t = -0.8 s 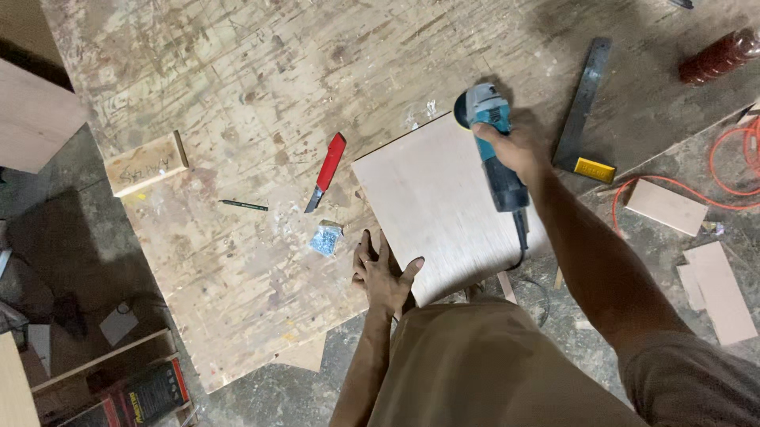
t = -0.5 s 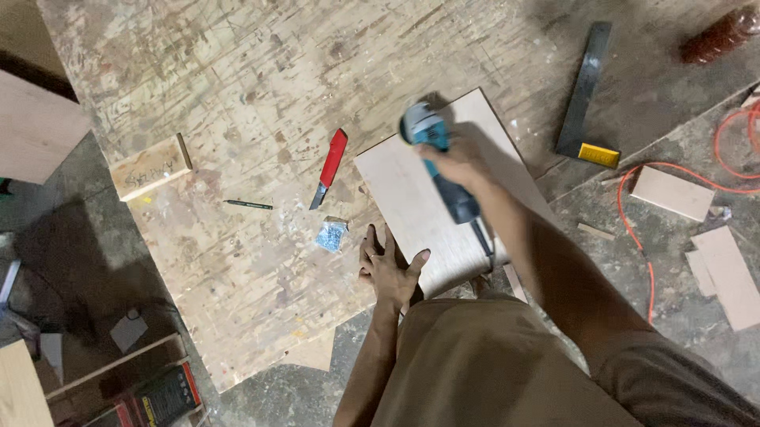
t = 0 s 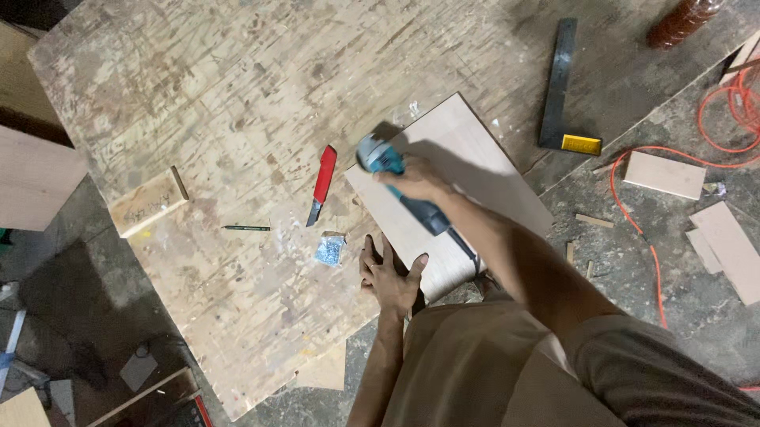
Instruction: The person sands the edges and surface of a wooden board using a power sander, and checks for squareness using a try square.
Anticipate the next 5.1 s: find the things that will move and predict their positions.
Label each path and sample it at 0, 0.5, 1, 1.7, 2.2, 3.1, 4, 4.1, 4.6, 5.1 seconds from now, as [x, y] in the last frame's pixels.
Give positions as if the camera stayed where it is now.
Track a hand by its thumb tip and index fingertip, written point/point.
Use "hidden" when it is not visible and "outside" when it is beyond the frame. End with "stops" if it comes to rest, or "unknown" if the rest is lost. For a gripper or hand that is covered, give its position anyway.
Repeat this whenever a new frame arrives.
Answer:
teal power sander: [401, 184] [516, 143] [484, 247] [467, 286] [444, 250] [436, 229] [603, 201] [625, 198] [656, 223] [666, 240]
square pale wooden board: [449, 198] [447, 194] [441, 197] [438, 200] [436, 201] [438, 205] [438, 194] [428, 186] [384, 168] [430, 208]
left hand: [430, 257]/[385, 235] [424, 258]/[389, 246] [463, 301]/[450, 283] [482, 307]/[449, 282] [472, 306]/[447, 283] [405, 333]/[416, 315] [432, 278]/[420, 285] [428, 276]/[401, 284] [334, 229]/[310, 235] [344, 176]/[339, 176]
right hand: [373, 177]/[396, 169] [484, 128]/[501, 129] [476, 259]/[471, 235] [468, 307]/[445, 277] [445, 267]/[426, 240] [428, 247]/[421, 217] [595, 202]/[582, 195] [631, 190]/[617, 180] [674, 208]/[664, 205] [683, 231]/[680, 231]

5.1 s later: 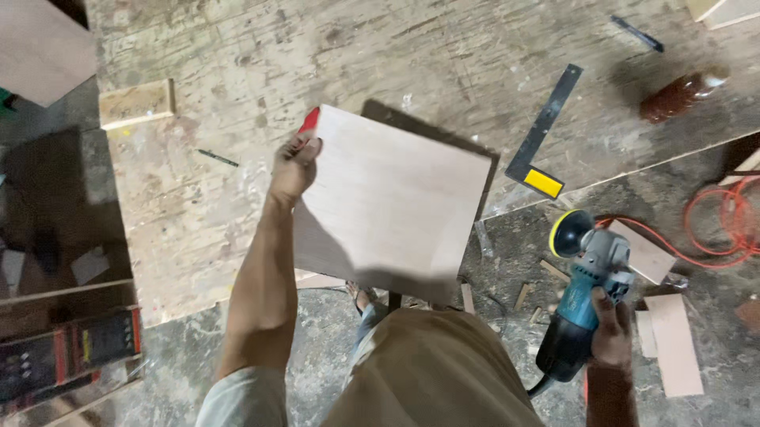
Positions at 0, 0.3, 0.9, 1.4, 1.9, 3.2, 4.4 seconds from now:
teal power sander: [583, 299] [581, 311] [436, 221] [350, 216] [336, 215] [388, 189] [494, 234]
square pale wooden board: [386, 199] [411, 202] [401, 202] [395, 202] [399, 200] [399, 200] [387, 204]
left hand: [317, 143]/[312, 141] [371, 133]/[376, 127] [391, 281]/[374, 281] [397, 271]/[391, 276] [399, 272]/[392, 276] [401, 269]/[398, 273] [342, 219]/[327, 200]
right hand: [599, 295]/[598, 295] [594, 305]/[574, 302] [421, 222]/[426, 204] [316, 224]/[350, 194] [300, 222]/[339, 193] [361, 197]/[386, 192] [485, 225]/[479, 220]

